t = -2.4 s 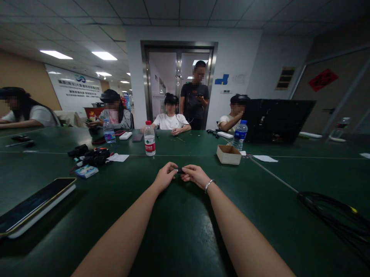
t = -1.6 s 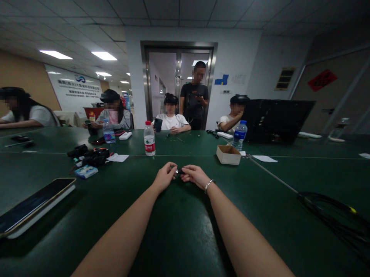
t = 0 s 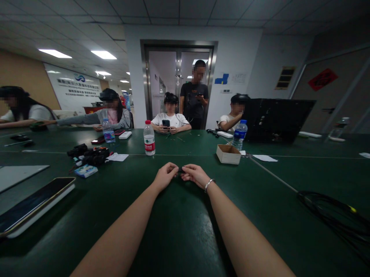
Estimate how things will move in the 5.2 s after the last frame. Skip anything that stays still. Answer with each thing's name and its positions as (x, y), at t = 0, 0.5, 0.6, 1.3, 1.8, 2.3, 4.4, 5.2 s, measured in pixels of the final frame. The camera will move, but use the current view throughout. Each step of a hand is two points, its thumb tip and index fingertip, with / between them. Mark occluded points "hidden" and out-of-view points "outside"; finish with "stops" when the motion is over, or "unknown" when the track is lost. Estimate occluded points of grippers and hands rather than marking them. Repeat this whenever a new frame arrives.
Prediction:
small black USB flash drive: (180, 170) (181, 170) (181, 170) (181, 170) (180, 169) (181, 168) hidden (224, 194)

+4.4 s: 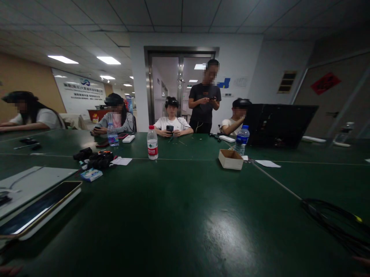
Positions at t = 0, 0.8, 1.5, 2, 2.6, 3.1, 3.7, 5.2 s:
small black USB flash drive: hidden (227, 200) (189, 175) (188, 176) (187, 173) (186, 173) stops

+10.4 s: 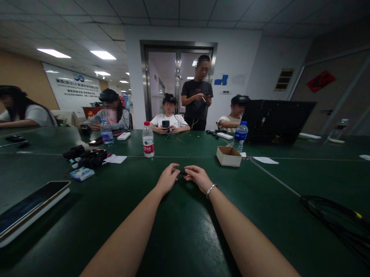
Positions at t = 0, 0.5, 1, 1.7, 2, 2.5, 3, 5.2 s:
small black USB flash drive: (182, 172) (182, 171) (182, 171) (183, 171) (182, 171) (182, 173) (183, 176) (129, 201)
left hand: (178, 170)/(180, 167) (180, 172)/(181, 167) (179, 168)/(180, 171) (179, 172)/(180, 168) (179, 169)/(180, 170) (179, 170)/(179, 172) (186, 179)/(183, 178) (124, 205)/(132, 197)
right hand: (185, 170)/(185, 169) (185, 170)/(185, 168) (185, 171)/(185, 169) (186, 170)/(186, 168) (186, 171)/(186, 168) (182, 178)/(183, 170) (182, 181)/(180, 172) (285, 210)/(273, 192)

